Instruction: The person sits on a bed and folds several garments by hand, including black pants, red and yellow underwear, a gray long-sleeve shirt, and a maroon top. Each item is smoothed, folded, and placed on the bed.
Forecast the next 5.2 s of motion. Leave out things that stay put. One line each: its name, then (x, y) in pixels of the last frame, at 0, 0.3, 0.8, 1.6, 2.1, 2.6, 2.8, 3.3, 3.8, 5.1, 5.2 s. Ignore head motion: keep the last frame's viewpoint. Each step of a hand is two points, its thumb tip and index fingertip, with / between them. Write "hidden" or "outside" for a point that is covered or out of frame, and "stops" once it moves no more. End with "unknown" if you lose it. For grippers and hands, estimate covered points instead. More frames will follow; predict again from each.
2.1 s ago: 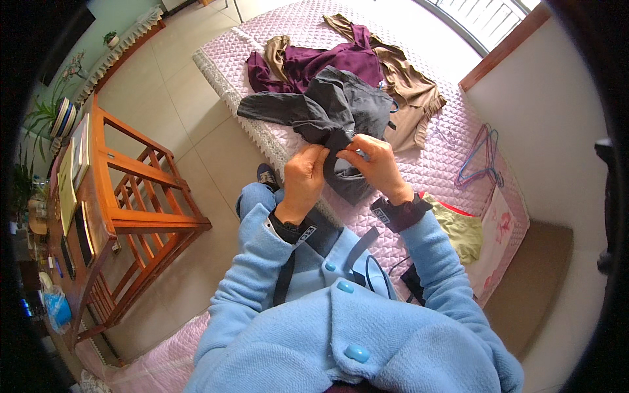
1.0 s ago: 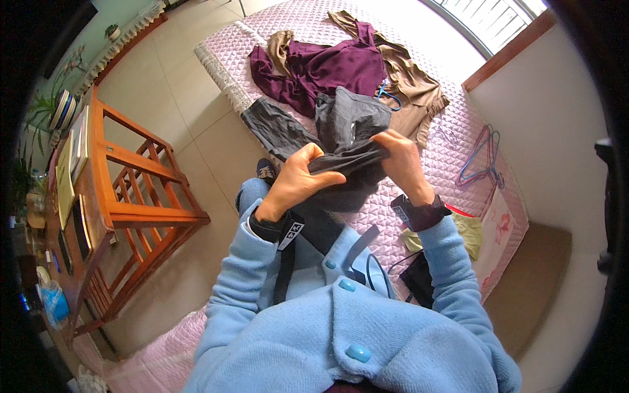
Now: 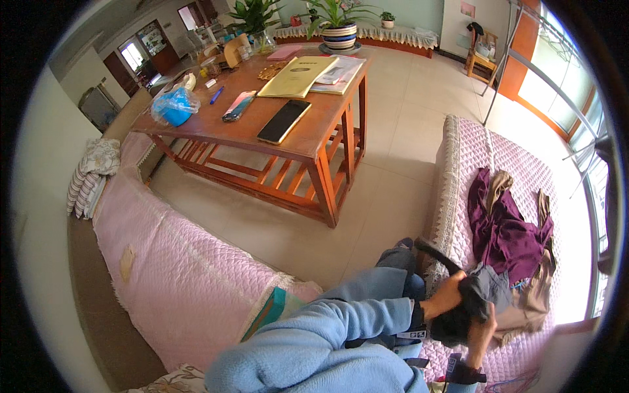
left hand: (468, 291)/(469, 285) (463, 286)/(459, 283) (465, 292)/(464, 287) (470, 305)/(473, 296) (469, 296)/(468, 287) (460, 301)/(462, 293) (455, 303)/(458, 292) (456, 299)/(459, 292) (462, 310)/(465, 300) (466, 301)/(467, 293) (467, 294)/(467, 288)
right hand: (475, 314)/(483, 306) (482, 320)/(491, 306) (485, 319)/(490, 313) (489, 305)/(497, 298) (476, 310)/(485, 304) (469, 313)/(482, 303) (464, 317)/(473, 311) (468, 313)/(476, 311) (478, 308)/(488, 306) (475, 318)/(485, 315) (469, 319)/(479, 315)

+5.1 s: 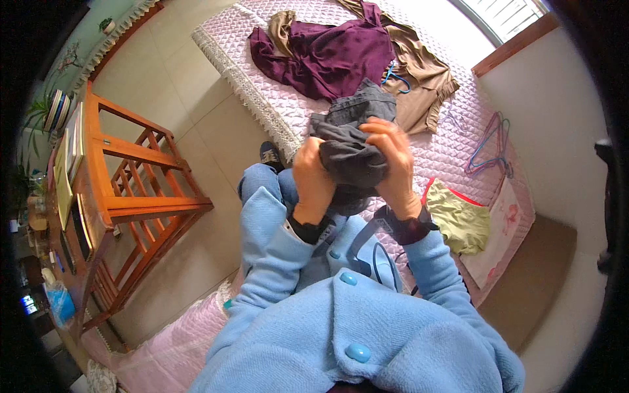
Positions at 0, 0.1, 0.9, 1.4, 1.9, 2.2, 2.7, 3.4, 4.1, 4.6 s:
gray long-sleeve shirt: (352, 147) (351, 142) (352, 155) (348, 145) (334, 144) (351, 150) (389, 129) (366, 160) (361, 167) (366, 161)
left hand: (337, 153)/(327, 146) (329, 147)/(321, 143) (335, 181)/(358, 169) (344, 161)/(349, 144) (263, 123)/(261, 122) (373, 115)/(368, 94) (315, 132)/(315, 118) (350, 144)/(349, 139) (361, 169)/(356, 157) (360, 175)/(358, 163)
right hand: (362, 158)/(369, 145) (356, 167)/(362, 153) (355, 166)/(347, 146) (366, 149)/(366, 152) (547, 153)/(550, 150) (388, 126)/(382, 108) (468, 105)/(436, 87) (411, 163)/(417, 153) (393, 145)/(390, 128) (393, 138)/(391, 123)

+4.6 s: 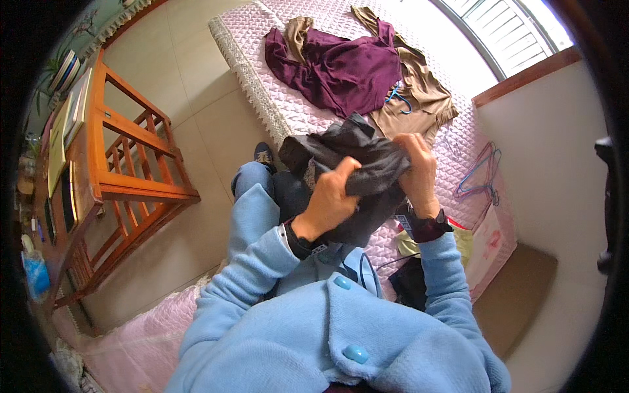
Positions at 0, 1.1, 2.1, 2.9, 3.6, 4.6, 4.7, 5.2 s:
gray long-sleeve shirt: (366, 172) (342, 165) (343, 168) (352, 170) (350, 172) (345, 169) (343, 170) (354, 157)
left hand: (358, 184)/(358, 172) (315, 145)/(313, 149) (315, 149)/(312, 149) (334, 168)/(326, 161) (337, 169)/(338, 157) (314, 151)/(319, 144) (288, 149)/(290, 146) (333, 113)/(353, 123)
right hand: (393, 153)/(394, 139) (351, 182)/(358, 168) (343, 188)/(348, 169) (368, 161)/(377, 151) (366, 162)/(369, 151) (453, 145)/(456, 132) (496, 156)/(504, 145) (439, 151)/(455, 117)

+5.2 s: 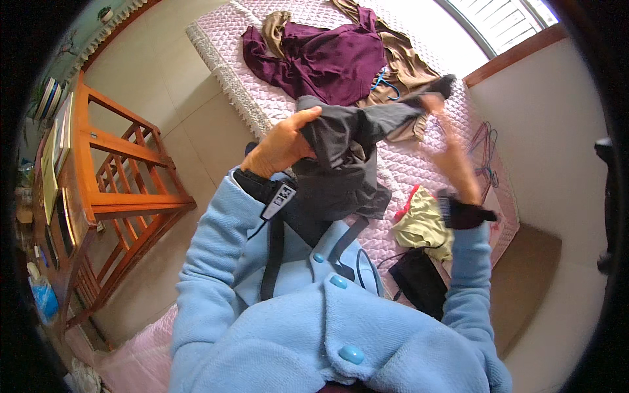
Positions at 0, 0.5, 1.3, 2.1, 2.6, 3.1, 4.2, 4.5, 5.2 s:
gray long-sleeve shirt: (339, 152) (344, 153) (350, 175) (356, 182) (341, 184) (355, 152) (340, 134) (415, 129) (416, 157)
left hand: (312, 109)/(334, 117) (318, 134)/(317, 123) (320, 144)/(321, 129) (351, 193)/(359, 172) (325, 156)/(357, 148) (292, 136)/(306, 130) (283, 57)/(338, 54) (255, 110)/(230, 115) (309, 98)/(314, 96)
right hand: (429, 137)/(444, 101) (383, 126)/(378, 119) (369, 158)/(359, 143) (383, 145)/(383, 131) (370, 148)/(370, 120) (490, 127)/(492, 111) (376, 141)/(376, 134) (502, 109)/(490, 94) (527, 138)/(522, 130)

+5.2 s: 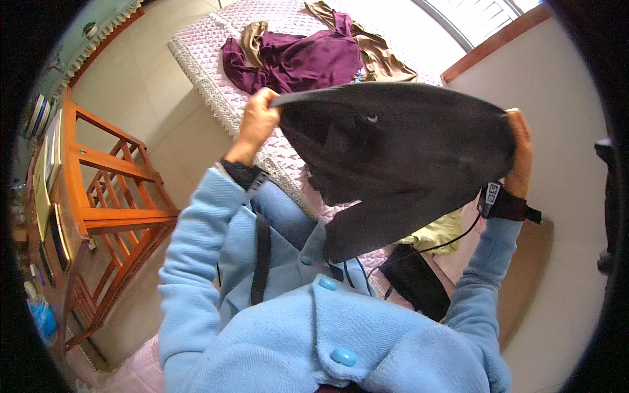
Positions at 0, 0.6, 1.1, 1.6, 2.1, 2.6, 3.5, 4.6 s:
gray long-sleeve shirt: (393, 152) (310, 136) (273, 142) (258, 171) (334, 101) (343, 85) (302, 149) (331, 141)
left hand: (287, 105)/(291, 102) (256, 84)/(267, 70) (256, 69)/(257, 85) (241, 95)/(244, 112) (193, 30)/(195, 11) (116, 22)/outside (136, 88)/(145, 68) (290, 226)/(296, 219)
right hand: (504, 123)/(499, 116) (346, 162)/(353, 141) (331, 164)/(316, 151) (308, 164)/(320, 140) (498, 84)/(503, 71) (556, 115)/(580, 110) (475, 142)/(474, 119) (430, 193)/(427, 191)

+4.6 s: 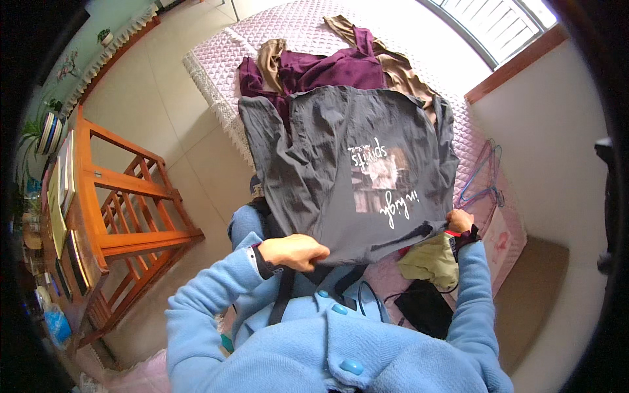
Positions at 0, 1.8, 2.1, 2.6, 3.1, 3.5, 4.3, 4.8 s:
gray long-sleeve shirt: (354, 172) (342, 216) (348, 212) (341, 219) (342, 222) (357, 163) (400, 217) (362, 270)
left hand: (310, 264)/(316, 256) (255, 236)/(250, 229) (219, 224)/(215, 223) (231, 216)/(228, 213) (213, 198)/(221, 188) (143, 94)/(169, 83) unknown
right hand: (450, 224)/(447, 221) (385, 191)/(388, 191) (457, 186)/(459, 191) (406, 277)/(411, 268) (502, 212)/(500, 201) (564, 168)/(560, 154) (598, 200)/(599, 182) (573, 211)/(571, 192)

